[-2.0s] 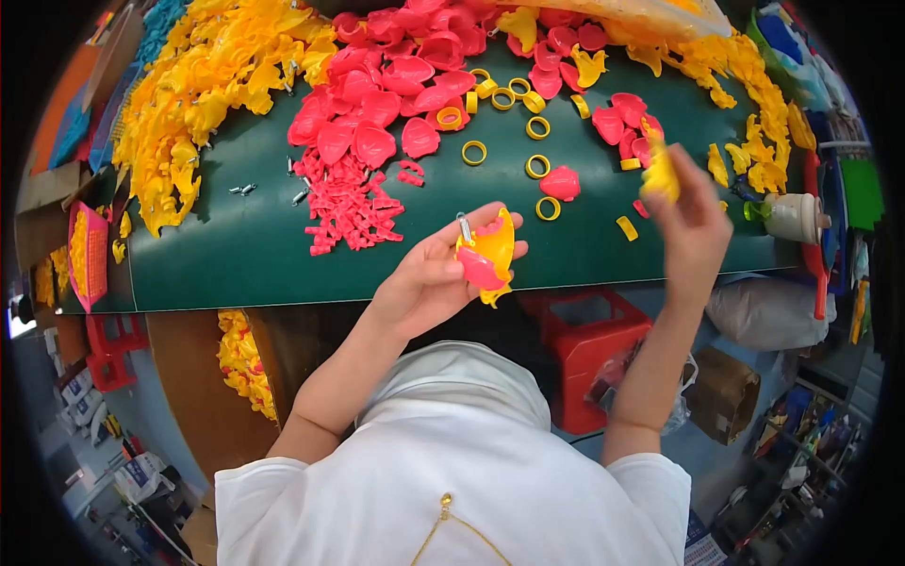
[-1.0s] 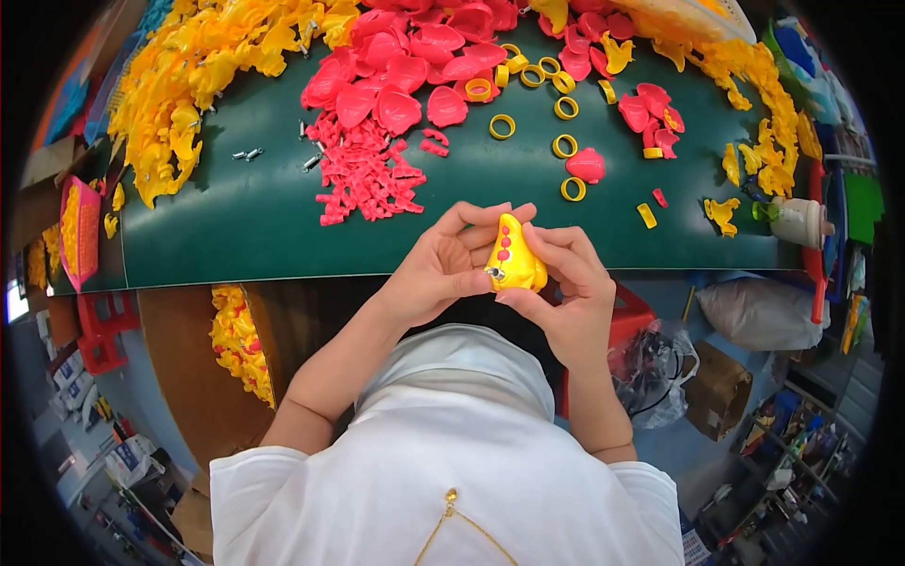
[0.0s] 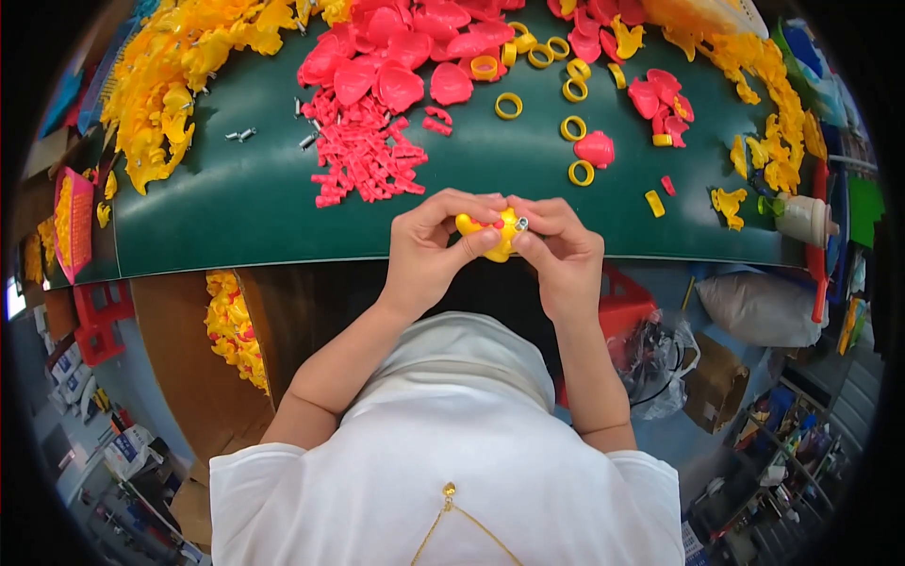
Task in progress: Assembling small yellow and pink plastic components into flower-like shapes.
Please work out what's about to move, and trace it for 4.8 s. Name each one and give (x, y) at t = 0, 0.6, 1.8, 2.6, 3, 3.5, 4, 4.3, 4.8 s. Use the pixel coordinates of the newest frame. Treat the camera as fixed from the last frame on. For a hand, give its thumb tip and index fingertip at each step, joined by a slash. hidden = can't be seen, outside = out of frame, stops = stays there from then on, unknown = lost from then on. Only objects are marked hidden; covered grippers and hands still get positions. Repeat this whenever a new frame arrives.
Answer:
yellow shell with pink insert and pin: (488, 226) (526, 91) hidden hidden hidden hidden hidden hidden hidden
yellow cover shell: (493, 243) (522, 106) hidden hidden hidden hidden hidden hidden hidden
yellow shell with metal pin: hidden hidden hidden (485, 200) (481, 192) (468, 202) stops
pink petal piece: (450, 83) (450, 83) (475, 99) (543, 172) (547, 186) (522, 177) (471, 191) stops
left hand: (495, 237)/(495, 218) (469, 204)/(465, 174) (182, 183)/(166, 181) (473, 238)/(478, 222) (473, 233)/(482, 222) (462, 234)/(463, 220) stops
right hand: (514, 246)/(515, 216) (514, 127)/(534, 75) (486, 97)/(487, 70) (543, 169)/(547, 155) (536, 182)/(543, 165) (526, 176)/(532, 152) (480, 190)/(478, 174) stops

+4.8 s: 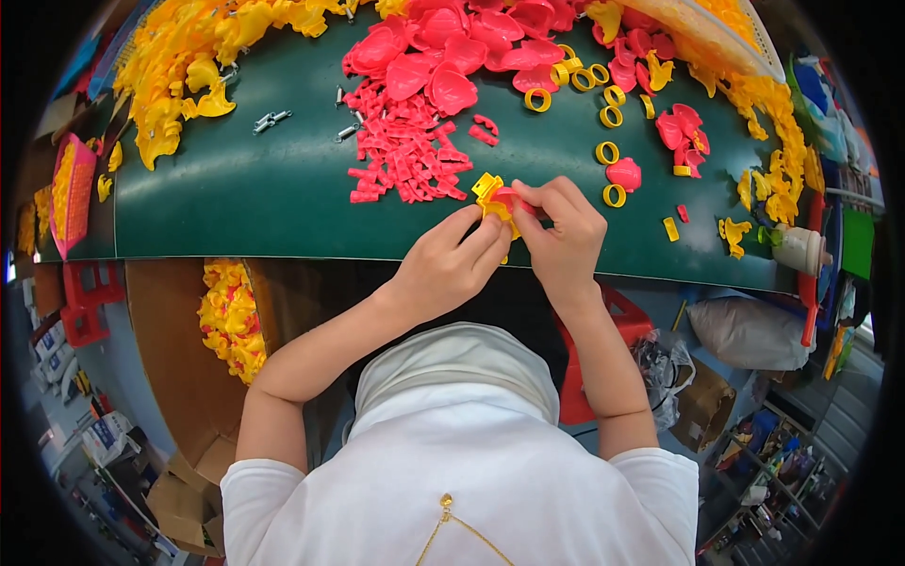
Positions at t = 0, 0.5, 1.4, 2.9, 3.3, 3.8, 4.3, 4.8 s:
yellow shell with metal pin: (498, 206) (501, 211) (527, 243) (532, 229) (520, 224) (517, 232) (531, 257) (524, 238)
pink petal piece: (515, 201) (509, 199) (514, 222) (513, 219) (505, 219) (501, 222) (504, 270) (499, 256)
small pink ridged strip: (482, 136) (482, 136) (564, 179) (548, 215) (543, 218) (544, 220) (534, 220) (524, 220)
yellow cover shell: (745, 188) (745, 188) (745, 188) (745, 188) (745, 188) (745, 188) (694, 197) (605, 215)
right hand: (517, 202)/(519, 186) (526, 216)/(513, 187) (577, 175)/(561, 181) (556, 223)/(558, 209) (543, 231)/(547, 212) (542, 234)/(565, 179) (722, 165)/(725, 154) (636, 209)/(640, 189)

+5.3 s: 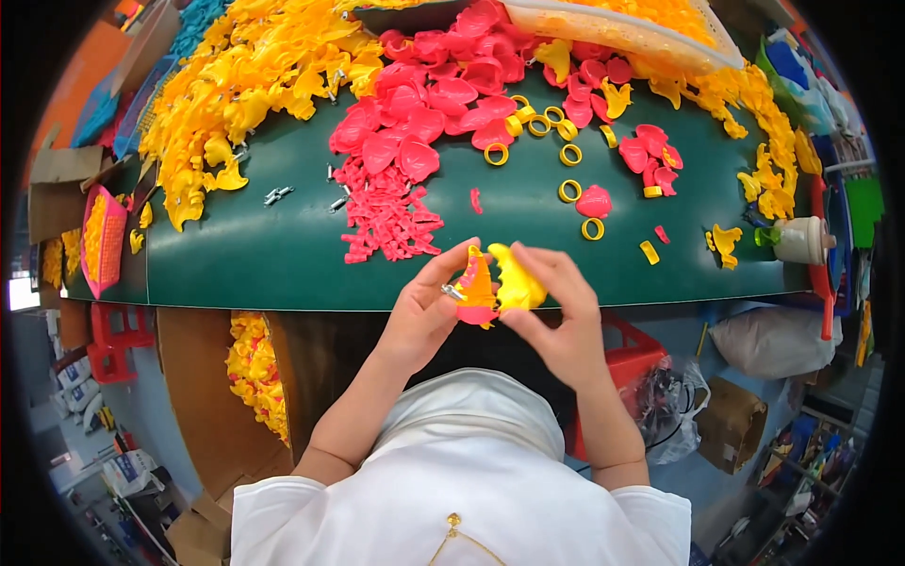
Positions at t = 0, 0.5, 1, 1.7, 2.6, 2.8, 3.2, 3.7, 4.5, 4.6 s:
yellow shell with metal pin: (477, 280) (476, 291) (474, 299) (484, 273) (579, 238) (566, 236) (528, 226) (519, 219) (486, 206) (471, 204)
pink petal piece: (475, 314) (478, 322) hidden hidden hidden hidden hidden hidden (486, 219) (468, 217)
small pink ridged strip: (470, 269) (481, 283) (478, 291) (492, 275) (596, 236) (581, 230) (540, 216) (522, 209) hidden hidden
yellow cover shell: (516, 282) (504, 293) (493, 302) (483, 282) (573, 249) (559, 245) (521, 234) (515, 230) (493, 197) (479, 193)
yellow ring: (496, 154) (496, 154) (496, 154) (496, 154) (507, 208) (503, 244) (497, 246) (500, 247) (510, 233) (494, 234)
left hand: (449, 298)/(470, 242) (471, 320)/(475, 243) (473, 312)/(477, 249) (503, 294)/(493, 266) (498, 221)/(498, 199) (495, 259)/(502, 223) (495, 265)/(498, 217) (476, 270)/(478, 215) (481, 204)/(467, 161) (461, 199)/(468, 167)
right hand: (505, 311)/(516, 248) (485, 325)/(504, 263) (484, 333)/(491, 271) (506, 295)/(503, 269) (576, 259)/(582, 226) (561, 260)/(573, 220) (524, 250)/(529, 205) (517, 249)/(515, 206) (485, 238)/(496, 168) (503, 253)/(521, 182)

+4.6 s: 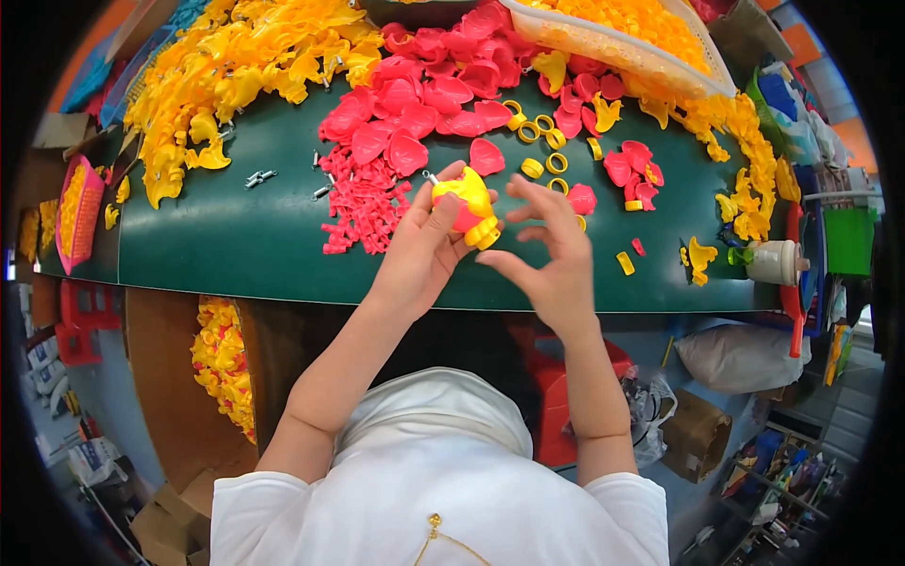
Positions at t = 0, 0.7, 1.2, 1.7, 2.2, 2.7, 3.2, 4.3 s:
yellow shell with metal pin: (464, 202) (474, 241) (508, 224) (491, 225) (460, 246) hidden hidden hidden
small pink ridged strip: hidden (476, 228) (522, 220) (490, 220) hidden hidden hidden hidden
yellow cover shell: (474, 192) (487, 241) (504, 231) (482, 235) (465, 257) hidden hidden hidden
yellow shell with metal pin: (209, 157) (209, 157) (209, 157) (209, 157) (209, 157) (209, 157) (435, 247) (469, 270)
pink petal piece: hidden hidden hidden hidden hidden (434, 143) (520, 215) (484, 260)
left hand: (457, 195)/(464, 166) (490, 258)/(453, 185) (479, 258)/(473, 204) (445, 261)/(439, 197) (471, 270)/(454, 207) (199, 216)/(192, 185) (423, 273)/(416, 271) (455, 300)/(472, 285)
right hand: (491, 254)/(517, 185) (485, 272)/(502, 208) (493, 263)/(513, 201) (496, 256)/(487, 203) (480, 266)/(478, 212) (445, 145)/(455, 123) (520, 219)/(524, 207) (490, 265)/(493, 256)

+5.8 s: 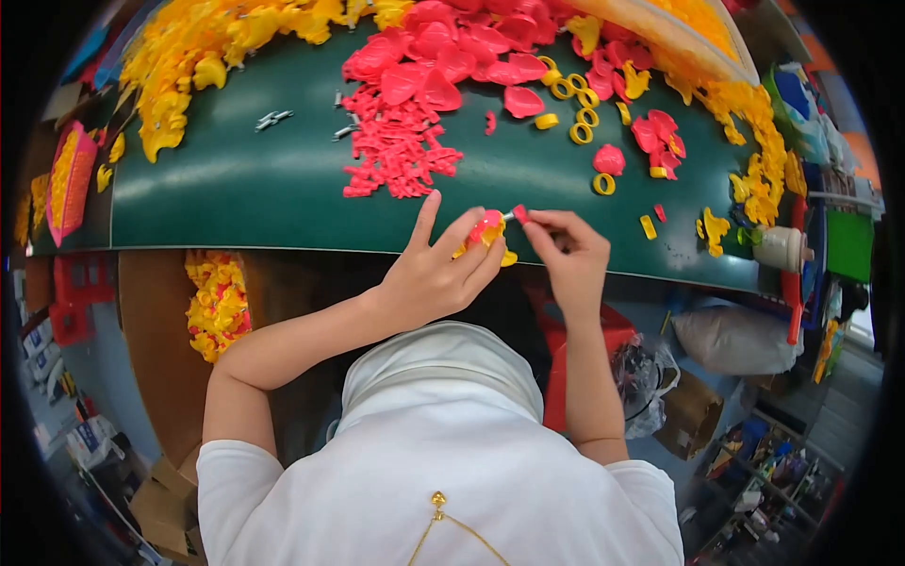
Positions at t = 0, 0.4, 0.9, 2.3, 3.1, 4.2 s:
yellow shell with metal pin: (491, 243) (508, 237) (516, 231) (519, 199) (506, 214) (515, 217)
pink petal piece: (485, 226) (502, 220) (508, 211) (512, 244) (507, 255) (515, 254)
left hand: (475, 264)/(481, 246) (490, 261)/(502, 240) (491, 258)/(501, 249) (514, 248)/(510, 172) (515, 257)/(509, 176) (517, 241)/(513, 184)
right hand: (526, 229)/(527, 214) (520, 246)/(520, 229) (533, 247)/(530, 233) (523, 238)/(539, 180) (517, 244)/(533, 199) (518, 252)/(529, 204)

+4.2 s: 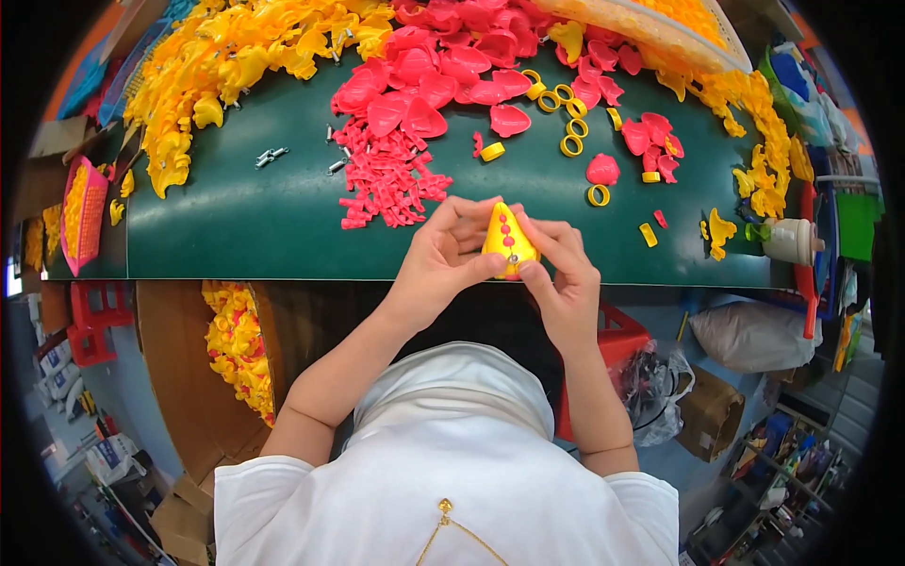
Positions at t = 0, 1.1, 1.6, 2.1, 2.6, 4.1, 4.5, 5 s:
yellow shell with metal pin: (496, 243) (569, 232) (611, 182) (518, 224) (201, 310) hidden hidden hidden
small pink ridged strip: (506, 232) hidden (611, 180) (516, 227) hidden hidden hidden hidden
yellow cover shell: (520, 243) (565, 245) (603, 192) (514, 238) (201, 317) hidden hidden hidden
yellow half shell: hidden hidden hidden hidden hidden (457, 232) (478, 232) (471, 239)
small metal pin: hidden hidden hidden hidden hidden (511, 223) (524, 243) (520, 247)
left hand: (504, 264)/(501, 206) (525, 234)/(521, 203) (518, 236)/(527, 240) (498, 250)/(488, 205) (205, 304)/(197, 308) (465, 264)/(465, 256) (462, 269)/(475, 244) (465, 282)/(472, 253)
right hand: (510, 273)/(518, 225) (546, 260)/(580, 209) (591, 200)/(621, 171) (508, 245)/(537, 205) (490, 154)/(487, 129) (513, 229)/(510, 217) (528, 251)/(528, 240) (528, 254)/(526, 241)

